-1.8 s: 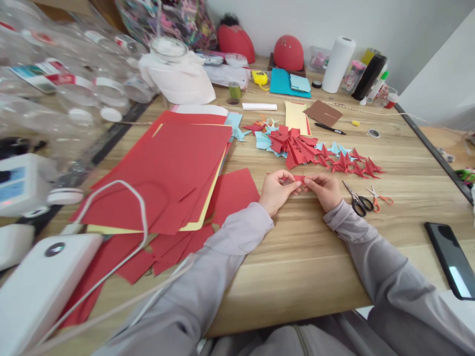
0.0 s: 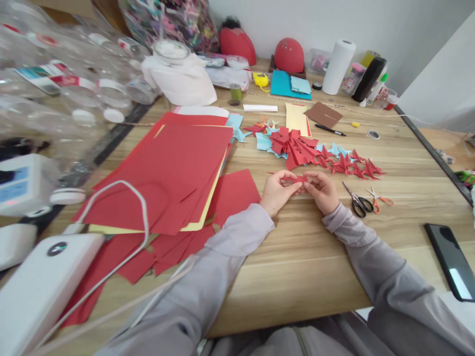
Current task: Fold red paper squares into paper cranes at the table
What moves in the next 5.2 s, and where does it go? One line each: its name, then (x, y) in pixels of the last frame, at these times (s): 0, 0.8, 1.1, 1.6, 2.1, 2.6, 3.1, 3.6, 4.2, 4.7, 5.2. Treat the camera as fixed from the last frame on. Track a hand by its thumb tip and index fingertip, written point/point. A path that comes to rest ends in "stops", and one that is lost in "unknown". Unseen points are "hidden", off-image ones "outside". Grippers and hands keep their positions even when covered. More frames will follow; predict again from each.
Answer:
folded red paper piece: (299, 179) (300, 179) (300, 179) (299, 180) (300, 181) (301, 177) (305, 176) (309, 173) (311, 171) (314, 174) (316, 178)
left hand: (303, 183)/(297, 179) (306, 182)/(297, 179) (306, 182)/(298, 178) (305, 185)/(295, 178) (305, 187)/(297, 179) (300, 182)/(299, 170) (302, 179)/(300, 174) (300, 177)/(299, 175) (301, 179)/(298, 177) (302, 180)/(302, 179) (304, 184)/(304, 188)
right hand: (304, 184)/(304, 176) (306, 182)/(306, 174) (306, 181)/(307, 174) (304, 185)/(303, 176) (302, 186)/(302, 174) (313, 178)/(311, 174) (309, 179)/(311, 176) (316, 173)/(319, 171) (304, 181)/(305, 181) (303, 183)/(306, 180) (306, 186)/(309, 181)

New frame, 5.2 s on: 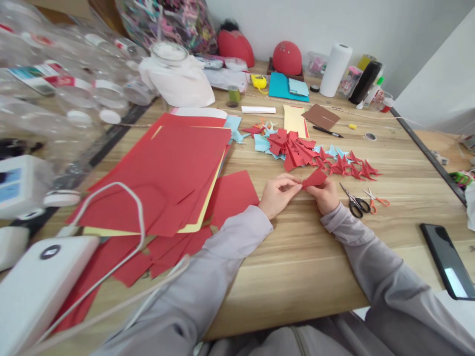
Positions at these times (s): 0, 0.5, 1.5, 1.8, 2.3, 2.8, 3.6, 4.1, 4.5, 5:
folded red paper piece: (314, 179) (312, 192) (308, 195) (308, 198) (301, 205) (299, 208) (319, 186) (320, 181) (304, 188) (303, 156)
left hand: (302, 185)/(302, 189) (301, 183)/(297, 187) (296, 193)/(302, 184) (299, 190)/(305, 181) (302, 190)/(305, 196) (305, 196)/(304, 200) (298, 183)/(296, 184) (302, 184)/(299, 182) (290, 178)/(289, 174) (280, 170)/(281, 166)
right hand: (304, 187)/(307, 183) (316, 203)/(310, 198) (315, 205)/(308, 200) (314, 207)/(306, 203) (309, 212)/(301, 211) (307, 213)/(301, 212) (316, 195)/(315, 191) (306, 187)/(310, 185) (310, 196)/(311, 197) (313, 161)/(313, 162)

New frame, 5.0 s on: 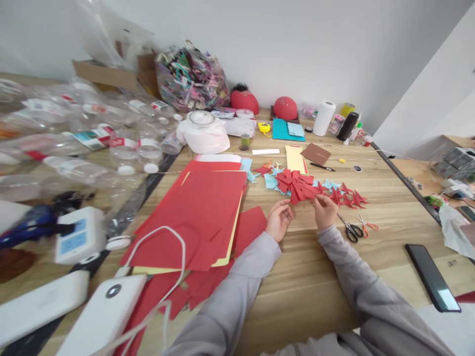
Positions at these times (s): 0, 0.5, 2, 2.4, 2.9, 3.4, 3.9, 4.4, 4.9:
red paper sheet: (249, 227) (249, 227) (251, 225) (283, 233) (305, 230) (304, 228) (307, 232) stops
left hand: (289, 206)/(289, 201) (287, 205)/(288, 202) (275, 245)/(272, 232) (304, 253)/(308, 253) (292, 244)/(301, 245) (298, 244)/(304, 243) (306, 247)/(303, 244) (290, 240)/(294, 238) (286, 243)/(291, 239)
right hand: (313, 197)/(313, 197) (314, 183)/(312, 183) (321, 210)/(320, 210) (309, 239)/(301, 230) (324, 237)/(317, 239) (315, 242)/(310, 238) (312, 248)/(308, 245) (318, 254)/(312, 255) (316, 254)/(312, 255)

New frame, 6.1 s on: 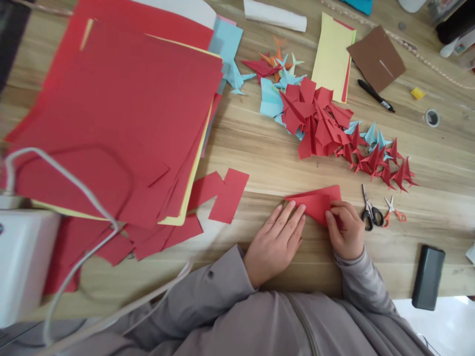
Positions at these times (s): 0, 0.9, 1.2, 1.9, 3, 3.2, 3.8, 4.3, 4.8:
right hand: (330, 213)/(327, 215) (327, 209)/(322, 196) stops

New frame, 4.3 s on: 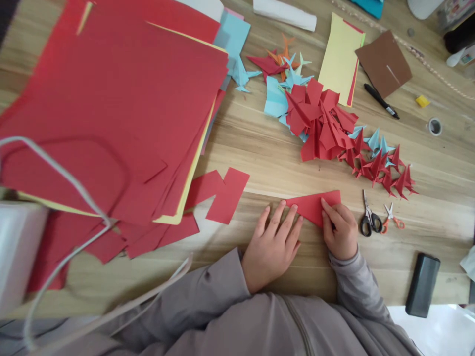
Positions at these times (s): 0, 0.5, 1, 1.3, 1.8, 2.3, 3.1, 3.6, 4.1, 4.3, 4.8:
left hand: (299, 242)/(304, 218) (299, 241)/(304, 218) (301, 244)/(306, 218) (302, 245)/(306, 218) (301, 244)/(305, 218) (300, 243)/(305, 218) (301, 243)/(304, 214) (303, 237)/(300, 205) (308, 250)/(309, 216) (306, 245)/(307, 213) (314, 256)/(315, 219)

